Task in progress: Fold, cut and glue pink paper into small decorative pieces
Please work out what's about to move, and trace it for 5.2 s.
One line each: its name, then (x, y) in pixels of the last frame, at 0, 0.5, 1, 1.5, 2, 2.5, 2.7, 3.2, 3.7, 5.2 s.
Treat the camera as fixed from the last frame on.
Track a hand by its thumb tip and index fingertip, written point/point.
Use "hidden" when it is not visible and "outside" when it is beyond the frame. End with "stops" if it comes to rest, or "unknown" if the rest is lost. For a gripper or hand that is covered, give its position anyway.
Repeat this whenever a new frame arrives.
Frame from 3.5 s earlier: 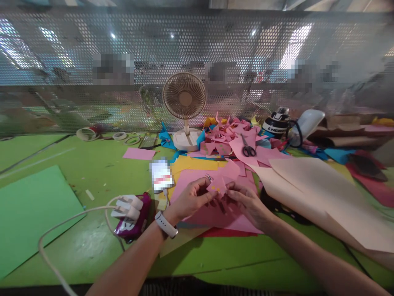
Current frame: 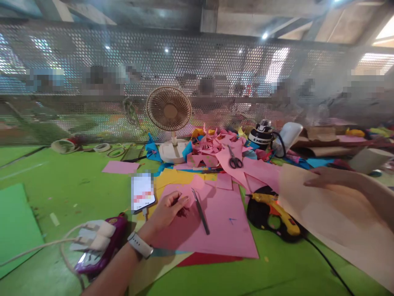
small folded pink paper piece: (193, 187) (170, 173) (112, 162) (178, 198) (194, 195) (201, 199) (203, 196) (195, 190) (179, 183) (187, 179)
large peach paper sheets: hidden hidden hidden (168, 193) (177, 189) (179, 187) (181, 186) (186, 184) (189, 175) (215, 138)
left hand: (191, 198)/(186, 206) (168, 185)/(170, 189) (118, 194)/(125, 198) (179, 199)/(182, 206) (183, 198)/(188, 208) (187, 203)/(189, 206) (184, 199)/(189, 189) (183, 197)/(184, 184) (173, 190)/(171, 177) (173, 189)/(170, 178)

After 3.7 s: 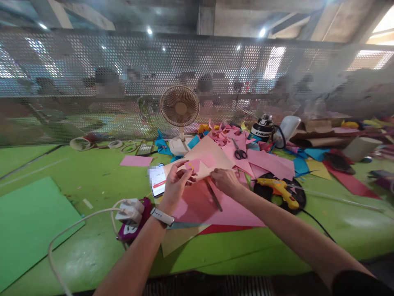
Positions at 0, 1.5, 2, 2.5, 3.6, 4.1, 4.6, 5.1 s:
small folded pink paper piece: (196, 165) (202, 162) (202, 169) (197, 173) (204, 175) stops
large peach paper sheets: (203, 160) (222, 129) stops
yellow hot glue gun: (279, 188) (279, 188) (279, 188) (289, 184) (234, 184) stops
left hand: (192, 170)/(189, 162) (193, 169)/(187, 162) (197, 173)/(191, 169) (197, 177)/(196, 170) (201, 177)/(204, 169) stops
right hand: (215, 177)/(212, 179) (234, 148)/(230, 144) (290, 189)/(297, 191) (293, 187)/(294, 193) (229, 197)/(232, 201) stops

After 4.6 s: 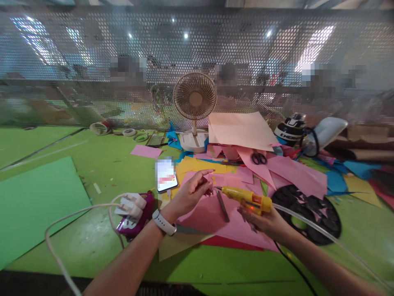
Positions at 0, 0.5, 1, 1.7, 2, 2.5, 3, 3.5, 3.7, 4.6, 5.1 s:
small folded pink paper piece: (214, 179) (215, 179) (214, 179) (215, 180) (215, 180) (215, 180) (214, 181) (209, 174) (208, 172) (206, 162) (201, 155)
yellow hot glue gun: (248, 199) (248, 198) (248, 199) (247, 200) (247, 200) (247, 201) (246, 200) (271, 197) (292, 209) (307, 213) (307, 213)
metal tweezers: (222, 205) (222, 205) (222, 205) (222, 205) (222, 205) (222, 205) (222, 205) (222, 205) (222, 205) (222, 205) (224, 191)
left hand: (213, 183)/(215, 173) (212, 184)/(215, 173) (212, 184)/(215, 173) (212, 185)/(216, 173) (213, 185)/(216, 173) (212, 186)/(217, 173) (212, 185)/(216, 174) (208, 180)/(209, 168) (206, 178)/(206, 167) (199, 171)/(196, 161) (193, 166)/(189, 156)
right hand: (238, 210)/(242, 216) (238, 209)/(242, 215) (238, 210)/(241, 216) (237, 210)/(236, 213) (237, 211)/(236, 213) (238, 212)/(238, 215) (236, 211)/(238, 216) (268, 203)/(258, 201) (291, 218)/(284, 217) (252, 194)/(256, 199) (232, 200)/(233, 201)

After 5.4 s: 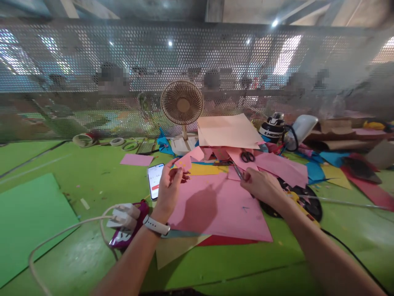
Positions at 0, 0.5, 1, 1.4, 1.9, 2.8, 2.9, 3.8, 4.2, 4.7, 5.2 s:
small folded pink paper piece: (190, 158) (187, 155) (188, 156) (185, 157) (185, 158) (190, 162) (189, 163) (191, 164) (191, 166) (192, 169) (199, 177)
metal tweezers: (238, 171) (241, 182) (241, 182) (246, 175) (224, 174) (222, 184) (221, 184) (222, 181) stops
left hand: (183, 169)/(178, 160) (181, 168)/(176, 158) (182, 168)/(177, 158) (180, 169)/(176, 159) (180, 169)/(176, 160) (184, 171)/(180, 163) (184, 171)/(180, 163) (186, 172)/(182, 164) (186, 173)/(183, 165) (189, 176)/(185, 168) (198, 183)/(193, 175)
right hand: (245, 181)/(247, 182) (258, 170)/(259, 172) (252, 179)/(257, 181) (248, 177)/(247, 175) (229, 173)/(223, 174) (215, 184)/(212, 183) (215, 185)/(211, 184) (215, 181)/(213, 182) (215, 184)/(211, 184) (220, 177)/(218, 178) (222, 177)/(219, 177)

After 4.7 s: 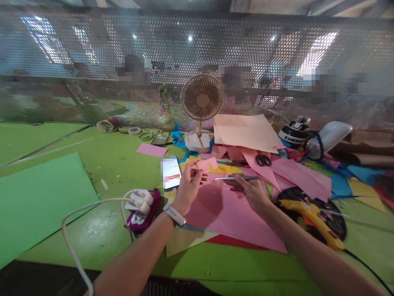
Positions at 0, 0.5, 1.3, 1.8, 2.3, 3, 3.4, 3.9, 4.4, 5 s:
small folded pink paper piece: (207, 164) (213, 173) (210, 172) (210, 171) (211, 170) (214, 173) (215, 174) (212, 169) (222, 177) (220, 178)
metal tweezers: (236, 178) (235, 179) (237, 178) (237, 179) (240, 178) (240, 182) (241, 182) (246, 175) stops
left hand: (203, 171)/(200, 163) (212, 179)/(207, 170) (211, 179)/(206, 170) (211, 177)/(205, 168) (211, 176)/(205, 167) (214, 178)/(207, 169) (216, 180)/(209, 170) (212, 178)/(208, 173) (216, 183)/(213, 184) (215, 184)/(211, 184)
right hand: (235, 176)/(232, 177) (236, 176)/(233, 176) (237, 176)/(233, 177) (237, 177)/(235, 177) (238, 178)/(236, 176) (236, 185)/(233, 180) (237, 183)/(234, 181) (245, 173)/(243, 173) stops

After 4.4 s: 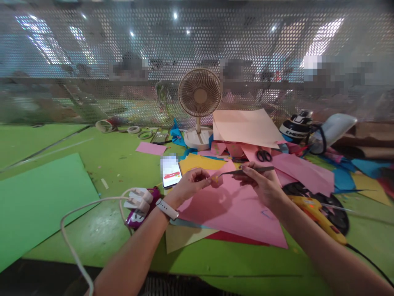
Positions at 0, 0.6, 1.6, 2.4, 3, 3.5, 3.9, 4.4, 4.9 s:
small folded pink paper piece: (220, 174) (218, 175) (218, 180) (218, 178) (218, 178) (222, 183) (220, 193) (222, 187) (220, 181)
metal tweezers: (246, 171) (245, 172) (243, 177) (244, 176) (243, 177) (255, 166) (246, 184) (246, 183) (244, 178)
left hand: (214, 180)/(212, 181) (213, 182)/(210, 181) (213, 193)/(214, 178) (215, 191)/(214, 177) (217, 191)/(215, 179) (219, 197)/(217, 185) (222, 204)/(222, 191) (222, 196)/(221, 177) (220, 180)/(224, 182)
right hand: (245, 169)/(244, 168) (243, 169)/(242, 168) (240, 174)/(238, 172) (240, 173)/(239, 172) (240, 173)/(238, 172) (254, 163)/(245, 156) (232, 187)/(225, 179) (233, 183)/(228, 179) (234, 178)/(231, 172)

